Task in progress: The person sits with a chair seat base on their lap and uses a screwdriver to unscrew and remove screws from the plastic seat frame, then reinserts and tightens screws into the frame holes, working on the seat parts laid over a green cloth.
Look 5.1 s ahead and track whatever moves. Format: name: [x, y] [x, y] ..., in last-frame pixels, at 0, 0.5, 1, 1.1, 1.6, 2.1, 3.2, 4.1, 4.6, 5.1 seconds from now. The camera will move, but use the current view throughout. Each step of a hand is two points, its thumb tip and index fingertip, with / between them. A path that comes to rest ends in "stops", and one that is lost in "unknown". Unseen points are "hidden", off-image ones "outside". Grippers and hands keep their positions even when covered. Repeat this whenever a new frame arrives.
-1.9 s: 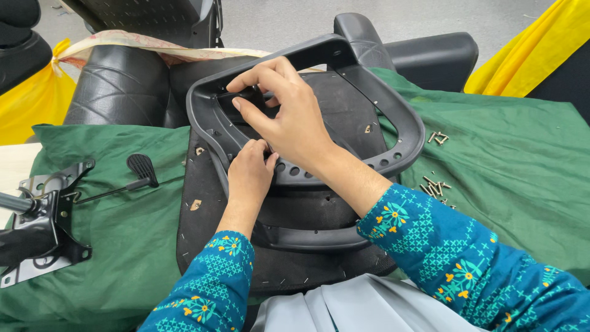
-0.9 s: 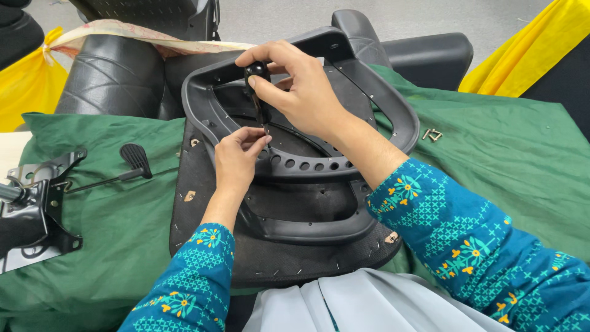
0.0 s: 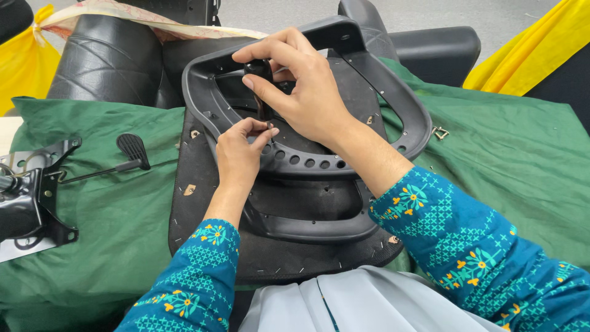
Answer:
black-handled screwdriver: [263, 94] [264, 88] [255, 90] [255, 90] [255, 95] [259, 92] [254, 97] [281, 76] [272, 72] [262, 58]
black plastic loop armrest: [306, 101] [306, 101] [306, 101] [306, 101] [306, 101] [306, 101] [306, 98] [280, 99] [272, 97] [270, 99]
left hand: [274, 128]/[268, 127] [278, 131]/[271, 129] [281, 133]/[276, 132] [281, 133]/[277, 132] [282, 135]/[271, 137] [280, 140]/[275, 137] [249, 149]/[256, 157] [254, 130]/[258, 126] [257, 132]/[264, 128] [258, 131]/[266, 129]
right hand: [250, 84]/[242, 62] [245, 88]/[242, 49] [238, 97]/[231, 60] [237, 96]/[232, 60] [235, 95]/[227, 74] [242, 89]/[232, 71] [235, 93]/[229, 74] [279, 55]/[277, 35] [268, 39]/[270, 32] [241, 25]/[244, 20]

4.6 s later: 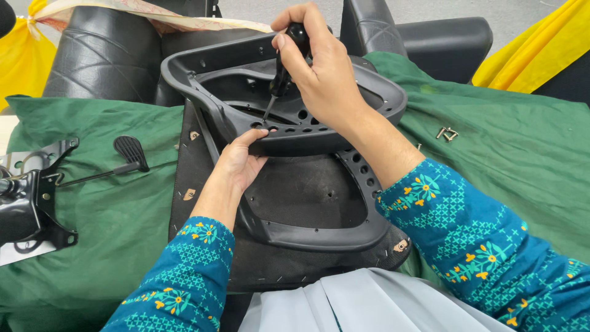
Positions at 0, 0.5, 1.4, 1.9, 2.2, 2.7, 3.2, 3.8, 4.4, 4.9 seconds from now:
black-handled screwdriver: [283, 69] [272, 55] [270, 60] [269, 59] [268, 61] [265, 58] [257, 59] [277, 50] [344, 62] [344, 62]
right hand: [280, 35]/[281, 28] [251, 21]/[254, 16] [257, 16]/[258, 15] [245, 13]/[254, 5] [249, 13]/[251, 7] [249, 17]/[253, 19] [244, 44]/[244, 28] [272, 48]/[273, 12] [333, 48]/[340, 16] [334, 48]/[341, 16]

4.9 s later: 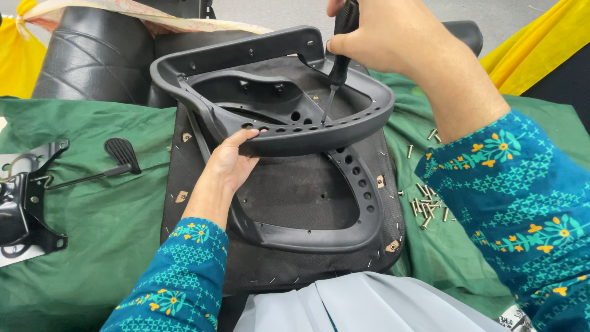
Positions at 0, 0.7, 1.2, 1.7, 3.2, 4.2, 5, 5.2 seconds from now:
black-handled screwdriver: [341, 57] [364, 175] [366, 164] [356, 180] [370, 112] [349, 106] [344, 98] [343, 99]
black plastic loop armrest: [275, 93] [316, 117] [341, 132] [341, 130] [346, 137] stops
black plastic loop armrest: [285, 175] [285, 175] [253, 164] [213, 168] [196, 169] stops
left hand: [255, 131]/[261, 127] [284, 124]/[287, 133] [283, 206]/[270, 219] [228, 213]/[203, 225] [347, 193]/[306, 133] [312, 141]/[311, 133] [311, 145]/[307, 138] [313, 146]/[308, 137]
right hand: [331, 43]/[339, 12] [309, 176]/[313, 136] [321, 167]/[319, 144] [316, 182]/[315, 158] [367, 79]/[373, 72] [345, 76]/[348, 71] [336, 72]/[340, 64] [336, 95]/[341, 62]

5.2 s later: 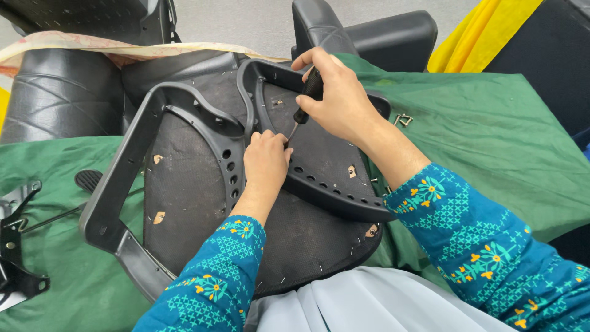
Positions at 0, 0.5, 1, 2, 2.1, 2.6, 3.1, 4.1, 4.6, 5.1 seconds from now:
left hand: [290, 151]/[284, 143] [298, 162]/[275, 137] stops
right hand: [300, 100]/[300, 68] [298, 91]/[306, 60] [298, 101]/[301, 75] [306, 94]/[322, 81] [299, 91]/[318, 70] [304, 99]/[318, 86] [304, 100]/[317, 87] [300, 102]/[310, 92] [302, 103]/[312, 94] [305, 105]/[303, 78]

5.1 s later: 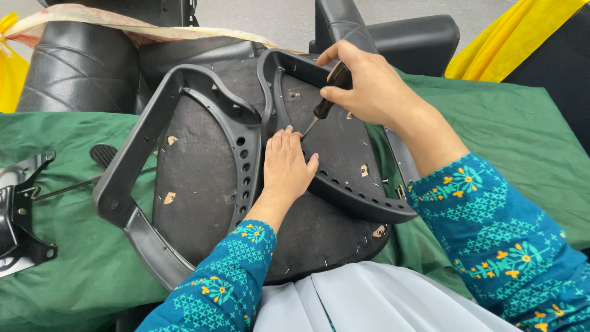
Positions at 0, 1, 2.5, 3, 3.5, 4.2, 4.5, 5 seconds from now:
black-handled screwdriver: [328, 99] [334, 95] [326, 88] [326, 84] [328, 93] [326, 88] stops
left hand: [315, 155]/[296, 134] [313, 157]/[296, 134] [302, 139]/[298, 134] [305, 138]/[306, 133] [308, 141]/[302, 137] [308, 138]/[308, 131] [312, 136]/[307, 132] [311, 143]/[305, 116]
right hand: [328, 95]/[328, 67] [327, 75]/[338, 66] [317, 78]/[328, 34] [328, 60]/[336, 37] [330, 65]/[333, 50] [331, 65]/[337, 44] [326, 65]/[331, 50] [334, 61]/[336, 44]

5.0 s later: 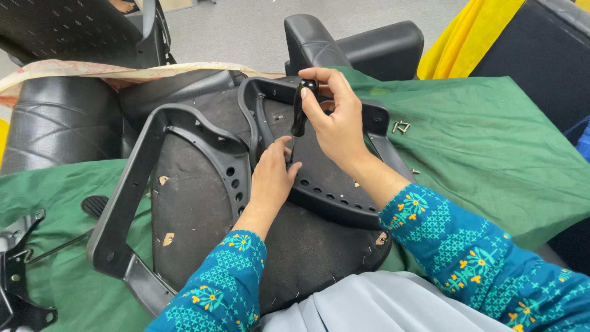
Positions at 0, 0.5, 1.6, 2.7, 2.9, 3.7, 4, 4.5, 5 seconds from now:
black-handled screwdriver: [301, 116] [305, 119] [302, 124] [298, 121] [296, 122] [293, 128] [293, 134] [293, 141] [297, 140]
left hand: [299, 165]/[289, 141] [314, 177]/[283, 155] [311, 180]/[284, 157] [296, 152]/[295, 145] [298, 153]/[292, 150] [297, 153]/[289, 148] [299, 155]/[293, 151] [298, 155]/[291, 146] [297, 159]/[286, 143]
right hand: [305, 91]/[304, 76] [306, 90]/[306, 80] [293, 99]/[293, 84] [298, 100]/[291, 74] [288, 94]/[287, 78] [292, 120]/[281, 99] [288, 117]/[294, 100] [292, 131]/[275, 112] [300, 143]/[289, 128]

